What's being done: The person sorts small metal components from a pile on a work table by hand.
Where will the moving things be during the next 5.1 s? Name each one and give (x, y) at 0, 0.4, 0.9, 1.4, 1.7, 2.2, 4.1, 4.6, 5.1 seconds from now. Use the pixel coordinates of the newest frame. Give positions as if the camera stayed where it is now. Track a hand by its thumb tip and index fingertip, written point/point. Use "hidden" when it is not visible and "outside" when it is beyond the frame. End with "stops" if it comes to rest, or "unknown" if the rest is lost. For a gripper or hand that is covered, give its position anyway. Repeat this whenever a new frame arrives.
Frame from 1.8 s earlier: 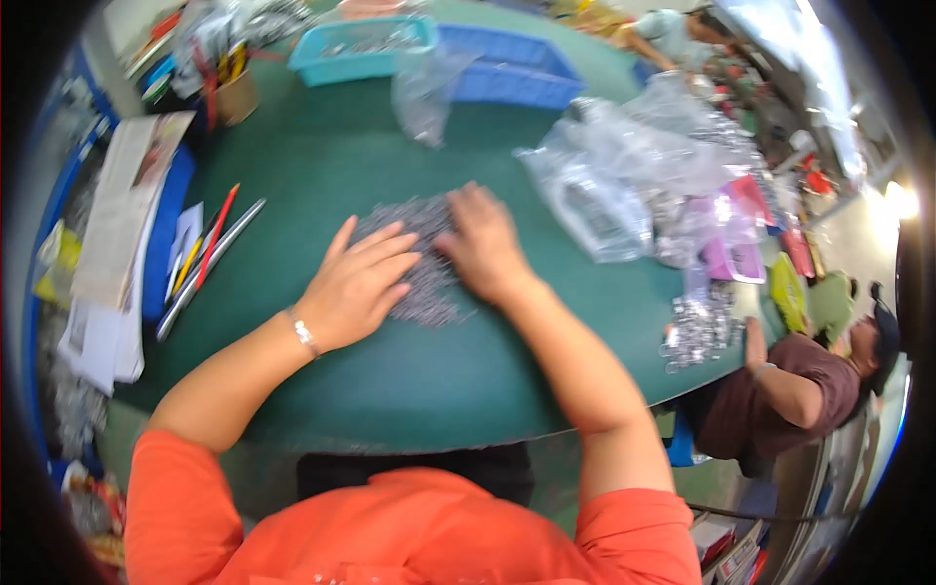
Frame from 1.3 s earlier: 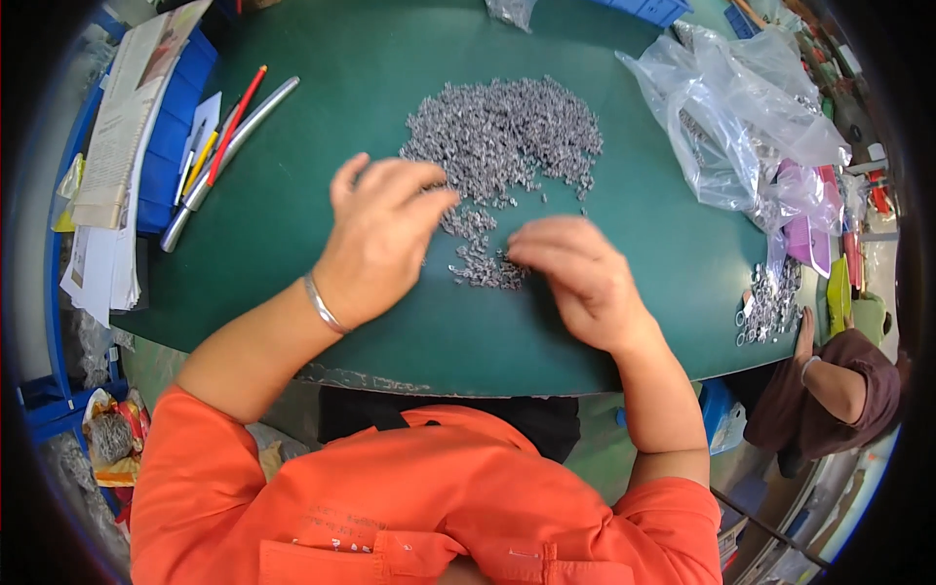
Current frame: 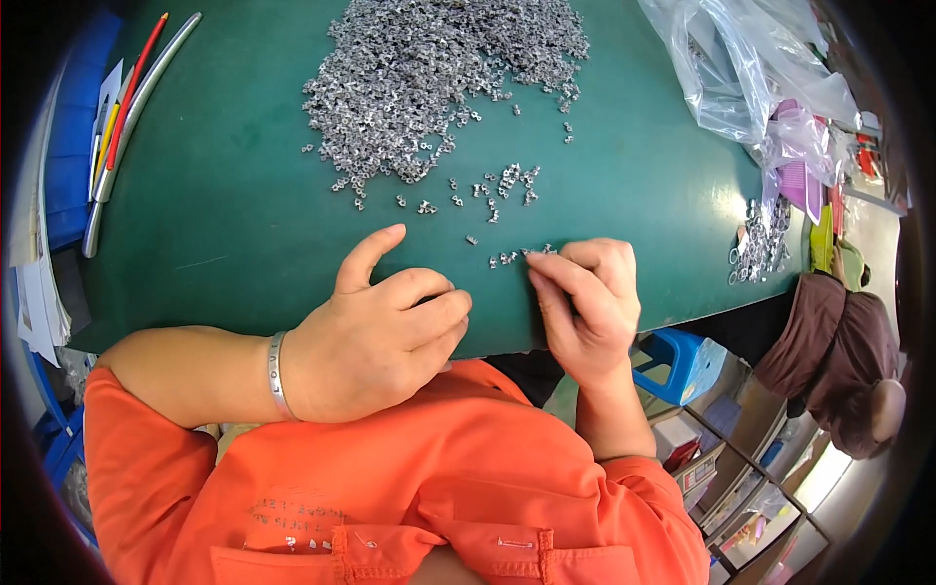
right hand: (531, 275)/(533, 259) (520, 284)/(522, 269) (513, 289)/(522, 274) (506, 282)/(513, 270) (501, 274)/(505, 257) (534, 262)/(538, 247) (543, 261)/(545, 246) (541, 231)/(543, 216) (559, 232)/(564, 221)

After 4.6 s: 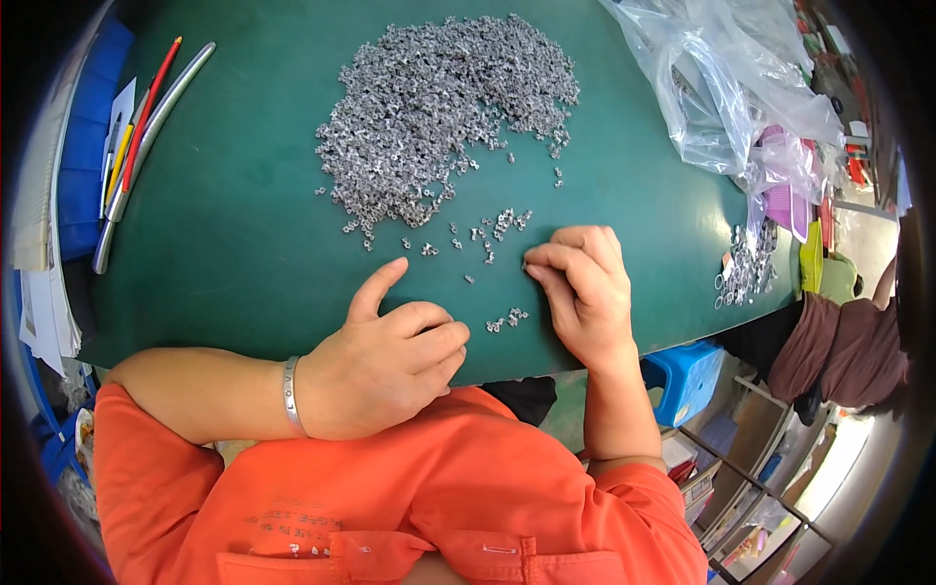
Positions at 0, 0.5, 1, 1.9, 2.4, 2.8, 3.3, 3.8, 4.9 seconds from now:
right hand: (532, 266)/(534, 254) (549, 267)/(553, 258) (531, 288)/(533, 278) (520, 306)/(521, 294) (565, 246)/(561, 228) (528, 241)/(535, 226) (519, 247)/(522, 240) (525, 278)/(528, 272) (575, 206)/(579, 198)

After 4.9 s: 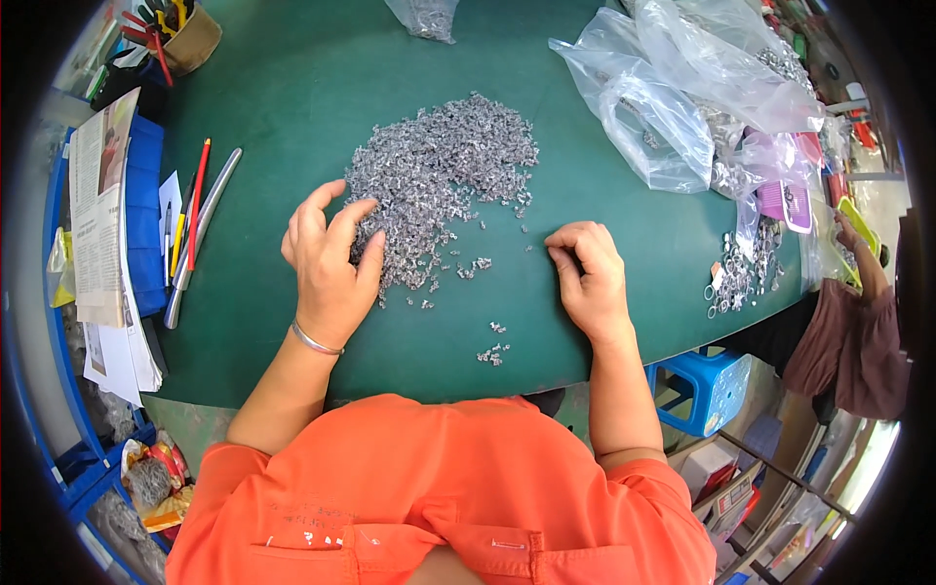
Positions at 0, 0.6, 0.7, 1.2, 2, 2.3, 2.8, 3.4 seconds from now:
right hand: (554, 247)/(554, 241) (529, 248)/(535, 241) (530, 242)/(535, 235) (540, 234)/(524, 224) (528, 241)/(527, 233) (539, 237)/(537, 226) (547, 230)/(520, 208) (538, 247)/(535, 239)

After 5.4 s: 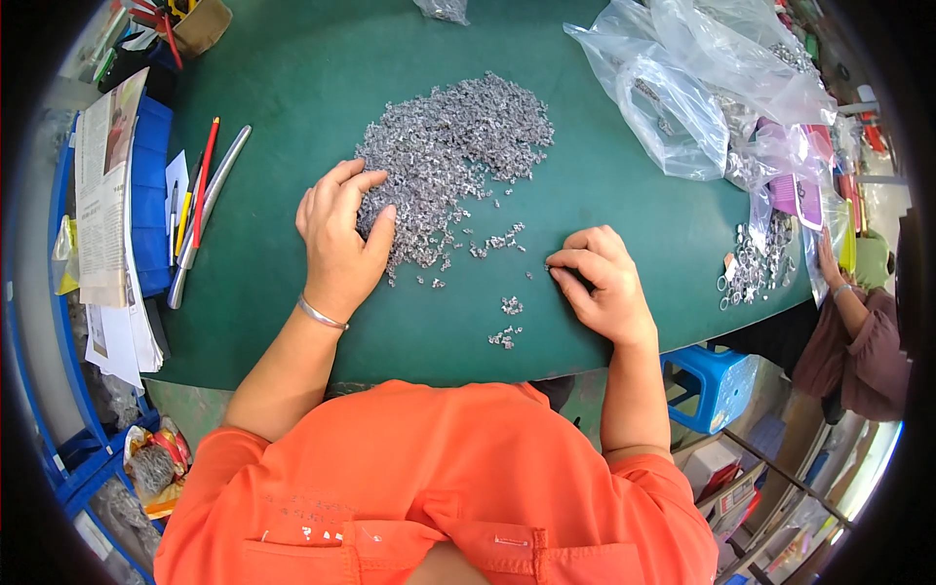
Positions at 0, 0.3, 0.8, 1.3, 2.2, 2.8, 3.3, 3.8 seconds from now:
right hand: (555, 271)/(554, 262) (543, 279)/(544, 271) (531, 277)/(529, 275) (531, 261)/(535, 261) (558, 236)/(554, 227) (555, 231)/(555, 226) (548, 246)/(548, 231) (575, 233)/(570, 227)

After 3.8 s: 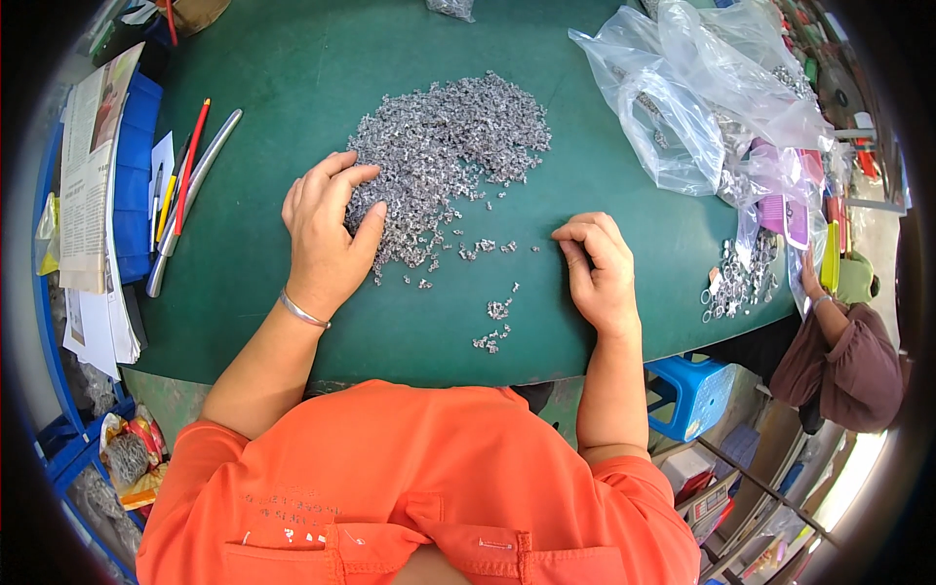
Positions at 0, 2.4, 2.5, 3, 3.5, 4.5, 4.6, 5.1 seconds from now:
right hand: (563, 240)/(560, 234) (533, 258)/(534, 249) (529, 265)/(528, 258) (518, 272)/(513, 257) (531, 230)/(529, 218) (510, 245)/(516, 230) (519, 241)/(523, 227) (518, 244)/(516, 236)

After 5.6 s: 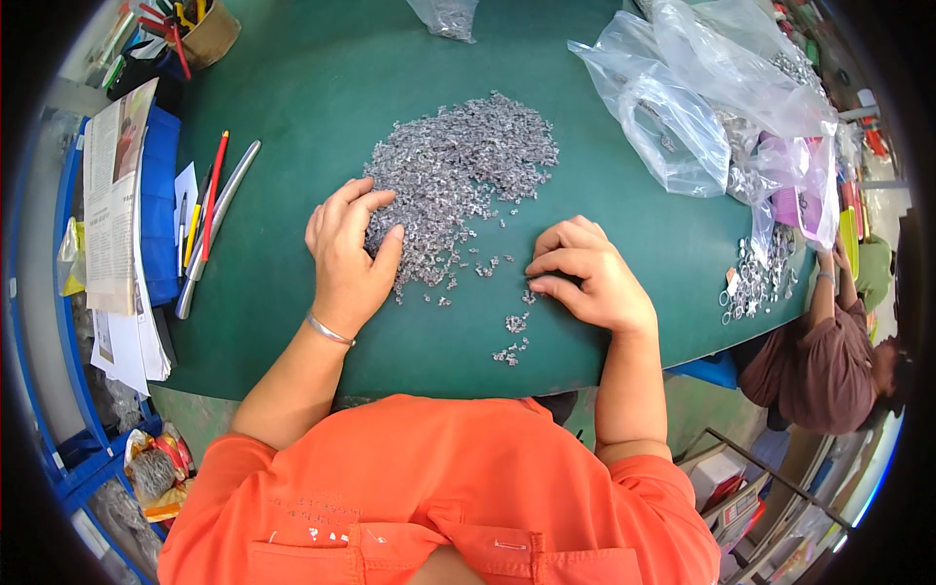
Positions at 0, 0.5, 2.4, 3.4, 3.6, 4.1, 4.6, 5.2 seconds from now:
right hand: (536, 275)/(533, 264) (524, 286)/(520, 282) (535, 258)/(530, 246) (533, 276)/(523, 265) (527, 292)/(515, 287) (519, 236)/(519, 235) (531, 237)/(529, 229) (546, 273)/(536, 264)

